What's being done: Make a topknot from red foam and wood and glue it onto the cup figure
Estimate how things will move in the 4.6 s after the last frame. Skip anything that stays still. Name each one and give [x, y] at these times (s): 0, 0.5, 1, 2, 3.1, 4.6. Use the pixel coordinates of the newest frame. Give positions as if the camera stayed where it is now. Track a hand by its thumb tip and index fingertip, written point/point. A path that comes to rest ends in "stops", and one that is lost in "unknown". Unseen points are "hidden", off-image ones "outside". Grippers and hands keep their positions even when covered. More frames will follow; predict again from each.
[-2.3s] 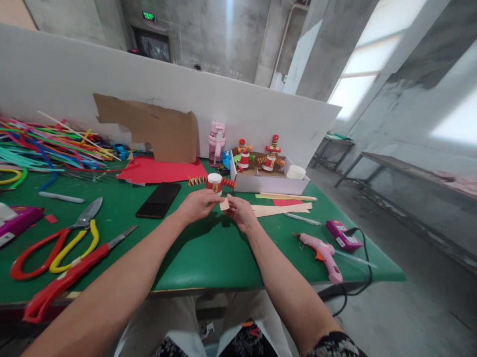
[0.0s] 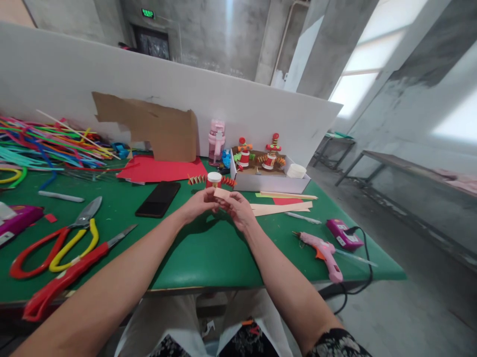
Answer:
red and tan accordion-folded topknot: [221, 195] [217, 198] [218, 198] [221, 197] [221, 199] [216, 187]
left hand: [224, 204]/[223, 197] [224, 201]/[216, 203] [222, 201]/[216, 202] [223, 202]/[218, 204] [222, 203]/[218, 206] [216, 186]/[214, 184]
right hand: [222, 196]/[229, 198] [220, 197]/[224, 200] [219, 198]/[222, 199] [221, 198]/[224, 200] [221, 198]/[225, 202] [213, 200]/[219, 193]

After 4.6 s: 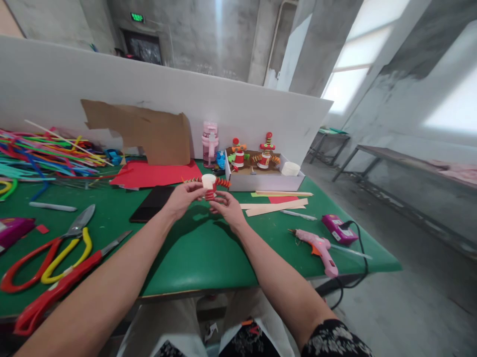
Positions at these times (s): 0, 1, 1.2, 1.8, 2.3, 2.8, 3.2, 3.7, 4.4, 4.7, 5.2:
red and tan accordion-folded topknot: [209, 188] [209, 169] [210, 169] [210, 169] [210, 169] [210, 169] [212, 170] [206, 169] [212, 190] [220, 184] [215, 187]
left hand: [210, 187]/[208, 185] [210, 172]/[206, 170] [209, 169]/[205, 163] [213, 206]/[205, 212] [212, 207]/[205, 212] [213, 207]/[207, 212] [210, 172]/[207, 159] [213, 170]/[206, 156] [214, 191]/[213, 176] [210, 184]/[211, 172] [212, 183]/[212, 185]
right hand: [207, 202]/[214, 194] [207, 202]/[208, 201] [207, 202]/[208, 201] [210, 200]/[210, 204] [244, 180]/[232, 195] [238, 181]/[228, 198] [237, 183]/[228, 200] [235, 182]/[224, 196] [221, 186]/[213, 188] [220, 186]/[221, 183] [217, 192]/[219, 183]

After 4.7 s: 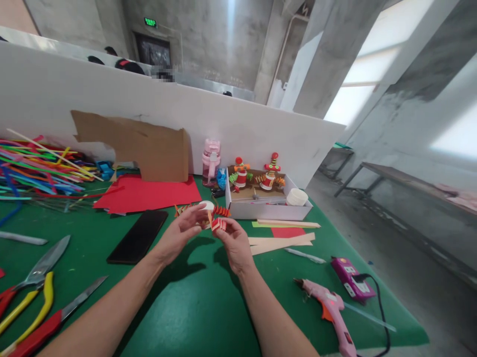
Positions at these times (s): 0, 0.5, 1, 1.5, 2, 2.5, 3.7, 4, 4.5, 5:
red and tan accordion-folded topknot: [216, 223] [210, 226] [212, 225] [209, 226] [208, 223] [207, 223] [211, 221] [210, 221] [210, 231] [212, 234]
left hand: [204, 227]/[207, 206] [207, 225]/[208, 222] [214, 230]/[213, 222] [210, 225]/[206, 222] [206, 221]/[204, 218] [207, 224]/[203, 219] [203, 220]/[199, 213] [202, 219]/[198, 213] [208, 233]/[209, 229] [210, 233]/[213, 229]

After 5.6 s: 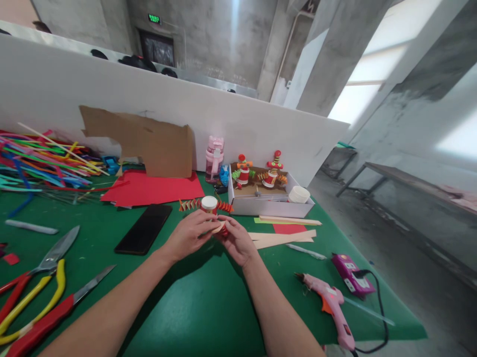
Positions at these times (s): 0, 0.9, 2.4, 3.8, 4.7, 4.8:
left hand: [214, 231]/[223, 227] [221, 232]/[216, 235] [216, 226]/[214, 228] [214, 224]/[207, 230] [214, 225]/[214, 218] [214, 223]/[214, 218]
right hand: [223, 221]/[221, 217] [220, 221]/[218, 218] [214, 229]/[217, 228] [216, 227]/[214, 222] stops

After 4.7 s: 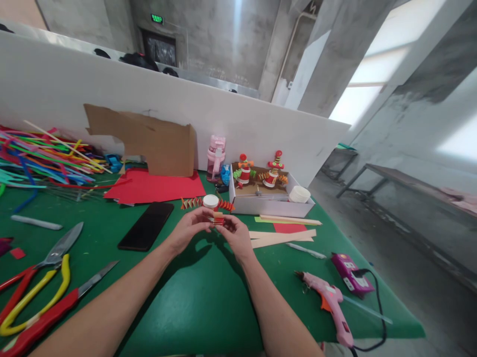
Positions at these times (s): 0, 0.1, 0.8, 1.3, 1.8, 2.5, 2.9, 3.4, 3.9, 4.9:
red and tan accordion-folded topknot: [218, 219] [218, 219] [217, 223] [215, 221] [216, 222] [214, 222] [214, 223] [222, 229] [222, 232] [221, 228]
left hand: [216, 223]/[215, 217] [215, 221]/[215, 216] [215, 221]/[214, 222] [216, 222]/[212, 224] [218, 224]/[213, 222] [219, 224]/[213, 221] [219, 225]/[214, 224] [219, 228]/[221, 225] [216, 231]/[223, 229] [219, 232]/[217, 226]
right hand: [215, 226]/[217, 217] [214, 227]/[216, 218] [213, 226]/[219, 223] [214, 227]/[219, 220] [214, 226]/[221, 221] [218, 221]/[221, 220] [220, 219]/[221, 224] [219, 226]/[221, 231] [225, 220]/[221, 230] [221, 230]/[222, 231]

